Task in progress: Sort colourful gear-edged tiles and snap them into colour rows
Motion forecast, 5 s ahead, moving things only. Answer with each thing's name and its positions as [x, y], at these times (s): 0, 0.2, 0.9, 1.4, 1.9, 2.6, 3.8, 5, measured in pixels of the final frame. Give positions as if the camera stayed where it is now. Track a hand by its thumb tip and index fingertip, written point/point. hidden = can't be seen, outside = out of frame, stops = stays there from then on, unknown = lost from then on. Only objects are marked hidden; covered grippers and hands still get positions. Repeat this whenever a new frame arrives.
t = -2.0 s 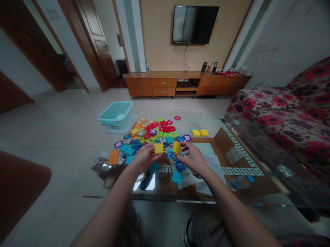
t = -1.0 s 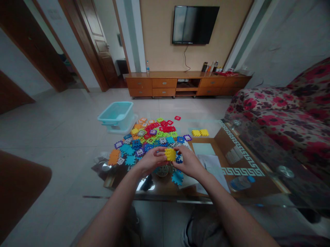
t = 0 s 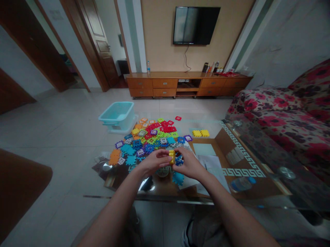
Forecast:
left hand: [173, 158]/[170, 154] [172, 158]/[170, 153] [173, 158]/[171, 156] [172, 159]/[170, 155] [173, 161]/[170, 156] [175, 163]/[171, 158] [174, 159]/[172, 158] [168, 154]/[170, 152]
right hand: [175, 164]/[172, 154] [175, 164]/[172, 154] [175, 163]/[173, 151] [174, 163]/[170, 146] [174, 163]/[169, 150] [173, 166]/[168, 152] [171, 168]/[167, 151] [175, 161]/[172, 156]

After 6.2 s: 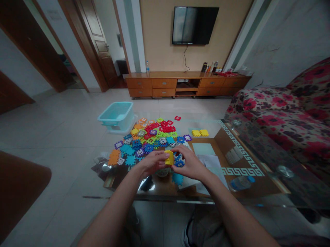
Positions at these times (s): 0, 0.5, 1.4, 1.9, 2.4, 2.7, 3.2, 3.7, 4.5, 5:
stack of yellow gear-edged tiles: [169, 158] [169, 158] [173, 154] [192, 144] [215, 131] [214, 130] [212, 131] stops
left hand: [170, 156]/[171, 155] [170, 156]/[171, 155] [174, 152]/[175, 152] [180, 149]/[181, 152] [182, 147]/[182, 150] [182, 147]/[181, 150] [180, 145]/[181, 151] stops
right hand: [174, 165]/[171, 153] [174, 165]/[170, 153] [178, 164]/[174, 152] [198, 152]/[194, 144] [219, 137]/[217, 132] [219, 135]/[216, 131] [217, 136]/[214, 132] [217, 136]/[213, 133] [217, 136]/[212, 132] [217, 137]/[212, 130]

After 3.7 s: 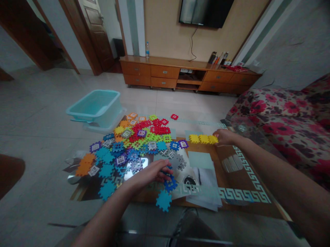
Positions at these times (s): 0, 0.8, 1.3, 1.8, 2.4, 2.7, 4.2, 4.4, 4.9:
left hand: [168, 160]/[171, 167] [168, 161]/[170, 167] [168, 161]/[170, 167] [168, 162]/[169, 167] [149, 157]/[150, 154] [130, 149]/[129, 141] [134, 148]/[131, 138] [134, 152]/[127, 140] [141, 167]/[136, 150]
right hand: [218, 144]/[214, 139] [218, 144]/[213, 137] [218, 145]/[213, 136] [219, 146]/[213, 133] [180, 173]/[181, 155] [168, 182]/[169, 163] [145, 185]/[147, 172] [146, 185]/[148, 172] [146, 190]/[148, 176]

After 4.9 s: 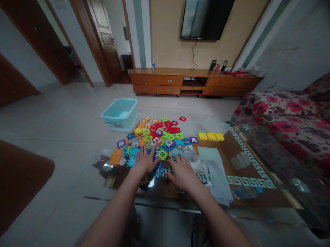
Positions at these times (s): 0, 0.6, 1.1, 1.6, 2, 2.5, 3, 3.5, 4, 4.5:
yellow gear-edged tile: [138, 130] [138, 130] [138, 130] [138, 130] [138, 130] [138, 130] [138, 130] [139, 130] [137, 132] [156, 145]
left hand: [160, 158]/[154, 145] [150, 157]/[142, 144] [144, 151]/[135, 143] [152, 154]/[148, 142] [152, 155]/[144, 143] [157, 144]/[150, 135] [160, 143]/[156, 137] [147, 136]/[142, 133] [147, 139]/[145, 136] [154, 147]/[156, 141]
right hand: [168, 172]/[168, 163] [168, 174]/[169, 164] [168, 186]/[167, 166] [161, 184]/[155, 164] [164, 179]/[163, 165] [163, 180]/[160, 162] [164, 177]/[161, 164] [164, 173]/[163, 161] [165, 172]/[163, 161] [167, 168]/[166, 158]

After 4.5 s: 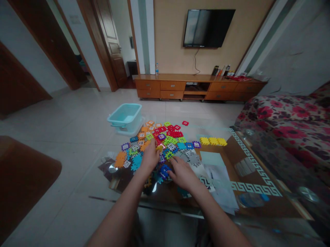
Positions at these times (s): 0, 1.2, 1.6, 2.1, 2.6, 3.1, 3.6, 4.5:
yellow gear-edged tile: [159, 148] [164, 151] [142, 145] [134, 143] [134, 143] [135, 144] [135, 144] hidden
left hand: [157, 150]/[159, 144] [165, 150]/[164, 146] [140, 141]/[139, 140] [133, 141]/[132, 137] stops
right hand: [170, 171]/[168, 161] [177, 161]/[173, 151] [188, 161]/[192, 151] [193, 167]/[194, 157] [193, 166]/[194, 157] [193, 167]/[195, 157] [193, 169]/[197, 159] [190, 161]/[190, 156]

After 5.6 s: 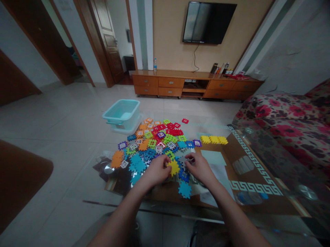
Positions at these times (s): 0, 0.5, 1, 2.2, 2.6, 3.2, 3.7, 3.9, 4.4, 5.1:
yellow gear-edged tile: [174, 167] [172, 158] [172, 159] [172, 159] [193, 148] [219, 145] [227, 142] [226, 140] [223, 138] [222, 139]
left hand: [170, 167]/[171, 164] [169, 159]/[168, 157] [169, 159]/[168, 158] [169, 157]/[170, 158] [177, 173]/[177, 180] [189, 230]/[191, 238] [192, 223]/[193, 233] [192, 223]/[194, 234] [193, 219]/[194, 229] [194, 215]/[193, 221]
right hand: [186, 162]/[185, 159] [179, 165]/[179, 160] [178, 165]/[177, 158] [180, 164]/[178, 165] [199, 153]/[197, 154] [223, 151]/[223, 152] [229, 147]/[229, 148] [228, 145]/[228, 145] [225, 143]/[225, 143] [225, 143]/[225, 143]

